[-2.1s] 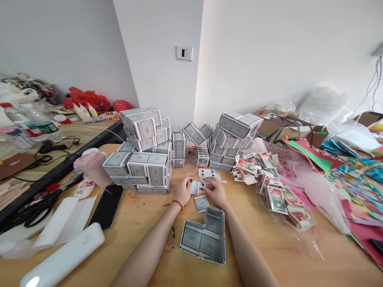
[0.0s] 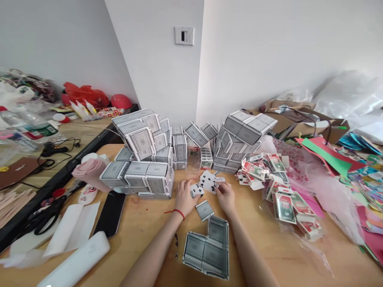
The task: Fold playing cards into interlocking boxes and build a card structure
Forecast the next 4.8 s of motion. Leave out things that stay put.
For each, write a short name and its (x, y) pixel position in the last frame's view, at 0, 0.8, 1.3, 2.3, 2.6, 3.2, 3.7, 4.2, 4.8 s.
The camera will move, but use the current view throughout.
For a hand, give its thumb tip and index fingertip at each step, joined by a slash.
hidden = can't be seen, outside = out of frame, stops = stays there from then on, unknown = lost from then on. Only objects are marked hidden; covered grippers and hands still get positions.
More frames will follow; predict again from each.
clubs playing card with many pips: (208, 181) (208, 188) (205, 189) (201, 196) (201, 197) (200, 196) (201, 196) (202, 191) (201, 192)
left hand: (198, 195)/(194, 182) (199, 189)/(196, 190) (200, 182)/(198, 186) (197, 192)/(199, 192) (197, 193)/(199, 191) (197, 193)/(199, 191) (197, 193)/(199, 191) (199, 188)/(200, 186) (198, 189)/(200, 186)
right hand: (216, 188)/(215, 184) (214, 189)/(212, 186) (209, 188)/(208, 189) (208, 193)/(212, 200) (207, 194)/(208, 198) (206, 194)/(210, 200) (206, 194)/(210, 200) (207, 189)/(210, 195) (207, 189)/(210, 197)

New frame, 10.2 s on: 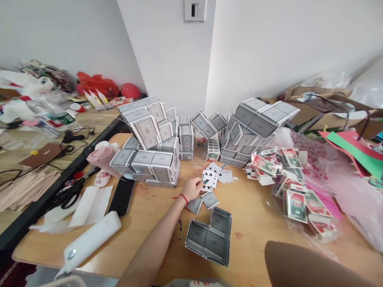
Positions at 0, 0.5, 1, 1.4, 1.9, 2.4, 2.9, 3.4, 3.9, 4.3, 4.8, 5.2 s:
clubs playing card with many pips: (208, 182) (208, 181) (207, 182) (208, 183) (206, 182) (207, 182) (205, 180) (206, 182) (203, 185) (201, 182) (201, 179) (198, 174)
left hand: (205, 183)/(203, 189) (205, 183)/(203, 189) (205, 182)/(203, 188) (205, 184)/(203, 188) (203, 180)/(201, 183) (204, 181)/(202, 183) (203, 179)/(200, 182) (203, 181)/(200, 183) (205, 181)/(203, 176) (205, 174)/(206, 174) (206, 170)/(205, 170) (197, 173)/(196, 173)

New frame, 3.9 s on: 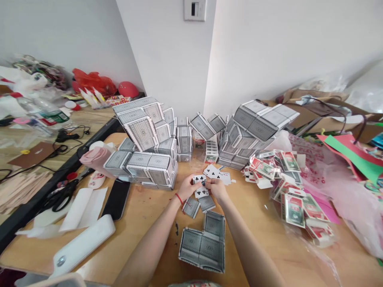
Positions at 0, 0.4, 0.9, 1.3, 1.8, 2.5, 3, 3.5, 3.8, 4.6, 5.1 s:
clubs playing card with many pips: (201, 188) (199, 185) (198, 182) (196, 177) (197, 181) (200, 186) (201, 189) (204, 187) (204, 186) (203, 187) (203, 189)
left hand: (203, 184)/(201, 178) (203, 177)/(204, 176) (204, 173)/(203, 173) (194, 176)/(194, 176) (195, 181)/(193, 183) (198, 185)/(198, 186) (197, 183)/(200, 179) (199, 181)/(201, 178) (199, 180)/(200, 175) (198, 181)/(200, 178) (198, 182)/(200, 181)
right hand: (203, 185)/(206, 184) (201, 185)/(203, 189) (202, 183)/(203, 186) (209, 184)/(209, 180) (210, 186)/(212, 179) (208, 187)/(209, 183) (209, 185)/(210, 185) (210, 182)/(209, 180) (210, 182)/(208, 176) (209, 183)/(209, 181) (209, 184)/(208, 182)

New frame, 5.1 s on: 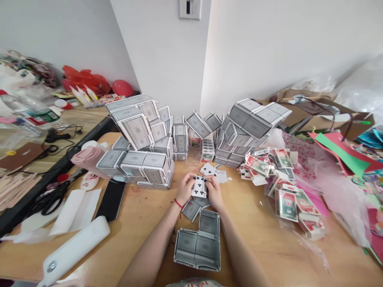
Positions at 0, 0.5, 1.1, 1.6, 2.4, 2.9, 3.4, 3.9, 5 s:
right hand: (205, 182)/(204, 180) (205, 184)/(202, 182) (203, 179)/(201, 184) (202, 185)/(202, 188) (201, 184)/(197, 187) (204, 183)/(200, 186) (207, 182)/(201, 182) (203, 185)/(202, 186) (204, 182)/(202, 181)

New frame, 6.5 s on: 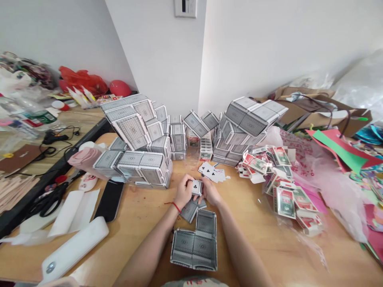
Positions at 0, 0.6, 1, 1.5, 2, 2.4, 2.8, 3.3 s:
left hand: (191, 182)/(193, 183) (192, 183)/(196, 181) (197, 182)/(199, 184) (198, 182)/(200, 180) (196, 180)/(197, 187) (195, 179)/(195, 188) (191, 176)/(195, 177) (192, 180)/(194, 172)

